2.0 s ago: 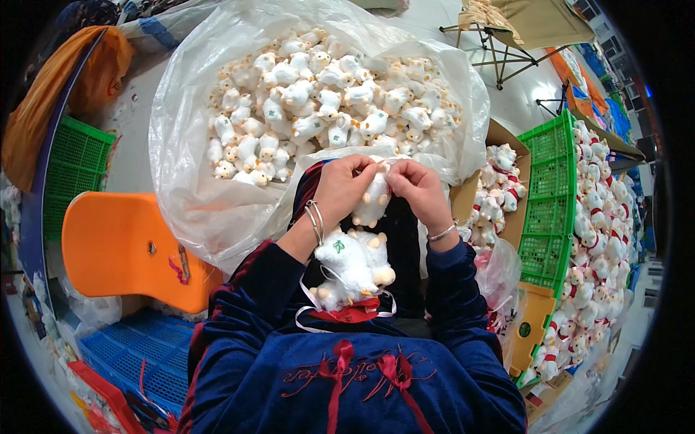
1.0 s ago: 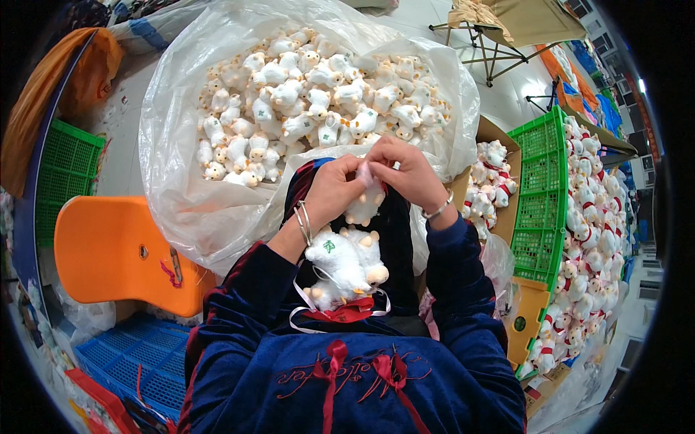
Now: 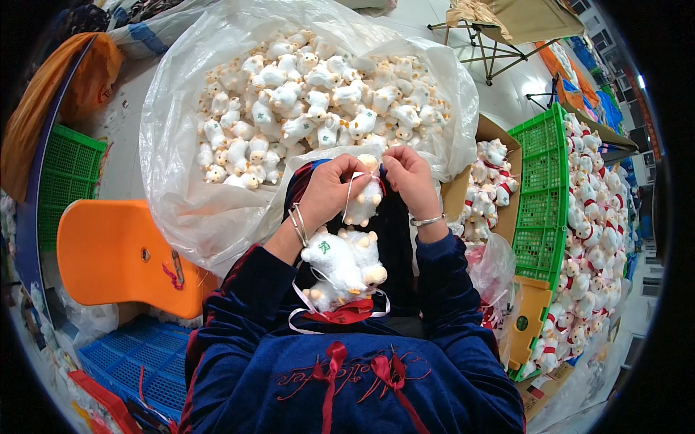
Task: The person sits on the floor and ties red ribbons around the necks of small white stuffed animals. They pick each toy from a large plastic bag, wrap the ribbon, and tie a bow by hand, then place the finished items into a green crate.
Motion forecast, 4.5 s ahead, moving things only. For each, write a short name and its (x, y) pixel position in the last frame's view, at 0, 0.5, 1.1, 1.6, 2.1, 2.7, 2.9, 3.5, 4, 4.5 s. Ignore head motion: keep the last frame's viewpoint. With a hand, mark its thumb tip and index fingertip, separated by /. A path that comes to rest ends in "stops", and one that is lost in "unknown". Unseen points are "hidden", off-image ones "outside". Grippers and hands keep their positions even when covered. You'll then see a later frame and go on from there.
thin pale pink ribbon: (358, 177) (358, 179) (358, 176) (349, 183) (351, 180) (347, 186) (356, 181) (364, 184) (372, 183) (376, 184)
left hand: (369, 179)/(364, 177) (369, 178)/(363, 176) (363, 178)/(364, 173) (364, 178)/(366, 170) (362, 179)/(367, 171) (349, 190)/(349, 185) (349, 188)/(349, 184) (358, 197)/(367, 194) (367, 186)/(362, 190) (369, 187)/(367, 188)
right hand: (384, 160)/(380, 158) (383, 164)/(386, 163) (378, 185)/(380, 180) (364, 172)/(368, 167) (380, 175)/(378, 175) (395, 152)/(390, 172) (382, 158)/(385, 175) (364, 188)/(367, 180) (371, 186)/(371, 183) (379, 175)/(378, 185)

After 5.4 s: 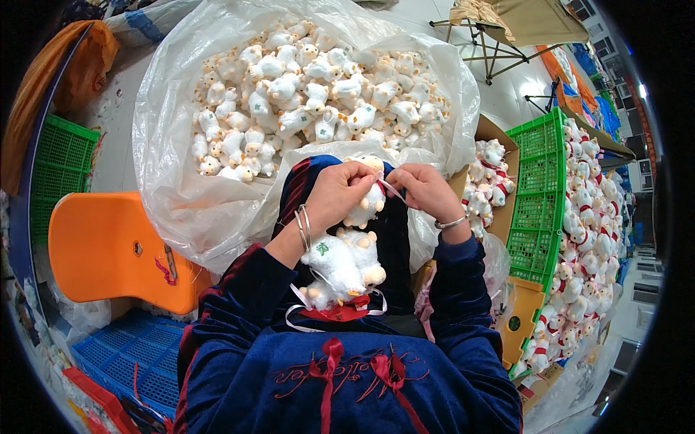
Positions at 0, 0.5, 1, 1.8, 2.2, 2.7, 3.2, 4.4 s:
right hand: (394, 174)/(390, 190) (393, 176)/(391, 187) (368, 191)/(373, 186) (390, 174)/(384, 183) (382, 175)/(381, 179) (375, 171)/(380, 170) (380, 201)/(375, 194) (383, 179)/(377, 171)

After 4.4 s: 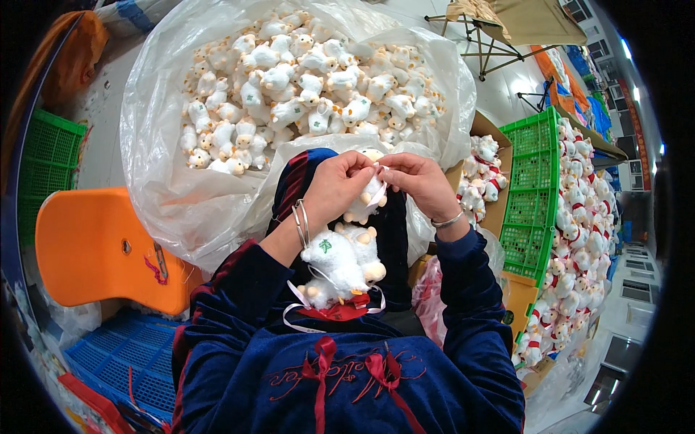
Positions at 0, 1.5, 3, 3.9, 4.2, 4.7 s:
right hand: (383, 173)/(376, 165) (388, 159)/(385, 158) (380, 164)/(382, 162) (382, 180)/(384, 171) (382, 179)/(384, 169) (379, 170)/(383, 168)

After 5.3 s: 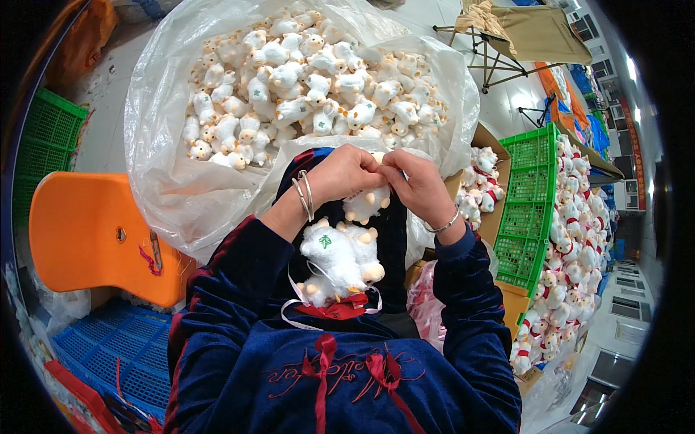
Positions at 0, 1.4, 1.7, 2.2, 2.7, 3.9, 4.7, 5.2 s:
thin pale pink ribbon: hidden (389, 166) (386, 176) (385, 168) (381, 170) (388, 184) stops
left hand: (384, 181)/(377, 186) (380, 182)/(373, 184) (380, 181)/(373, 183) (379, 182)/(371, 184) (378, 186)/(371, 187) (375, 180)/(371, 186) stops
right hand: (384, 171)/(386, 168) (399, 160)/(405, 154) (387, 186)/(391, 179) (381, 182)/(386, 183) (379, 184)/(387, 186) (380, 185)/(387, 185) stops

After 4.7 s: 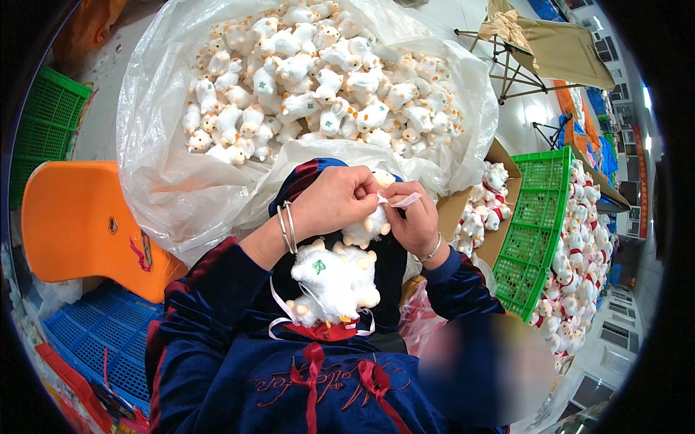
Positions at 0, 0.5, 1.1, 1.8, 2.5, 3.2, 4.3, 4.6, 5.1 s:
thin pale pink ribbon: (391, 200) (390, 199) (388, 197) (383, 209) (388, 206) (375, 200) stops
left hand: (376, 198)/(370, 198) (374, 199)/(372, 197) (367, 200)/(360, 198) (374, 218)/(360, 208) (381, 200)/(363, 197) (370, 198)/(355, 195) (361, 199)/(348, 207) (370, 203)/(347, 201) (369, 200)/(351, 202)
right hand: (384, 201)/(392, 201) (385, 202)/(392, 199) (411, 194)/(412, 189) (397, 212)/(402, 206) (393, 199)/(389, 203) (390, 196)/(386, 201) (390, 199)/(387, 210) (388, 197)/(386, 205) (384, 196)/(383, 201)

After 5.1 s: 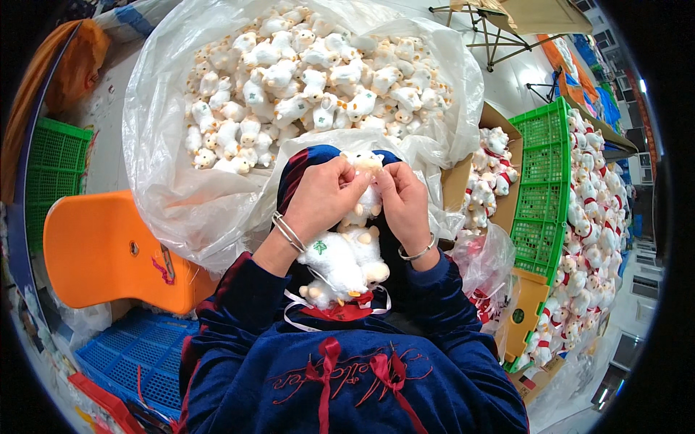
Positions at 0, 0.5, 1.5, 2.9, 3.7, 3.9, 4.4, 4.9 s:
thin pale pink ribbon: (368, 177) (368, 186) (373, 193) (369, 191) (367, 199) (366, 202) (368, 201) (368, 195)
left hand: (364, 178)/(349, 184) (356, 183)/(346, 188) (372, 193)/(357, 171) (359, 212)/(350, 202) (350, 189)/(346, 189) (352, 189)/(345, 189) (356, 191)/(348, 183) (367, 204)/(353, 179)
right hand: (378, 172)/(379, 178) (381, 176)/(383, 189) (385, 178)/(381, 189) (369, 212)/(380, 188) (359, 200)/(373, 193) (356, 205)/(374, 195) (353, 211)/(373, 193) (387, 183)/(380, 199)

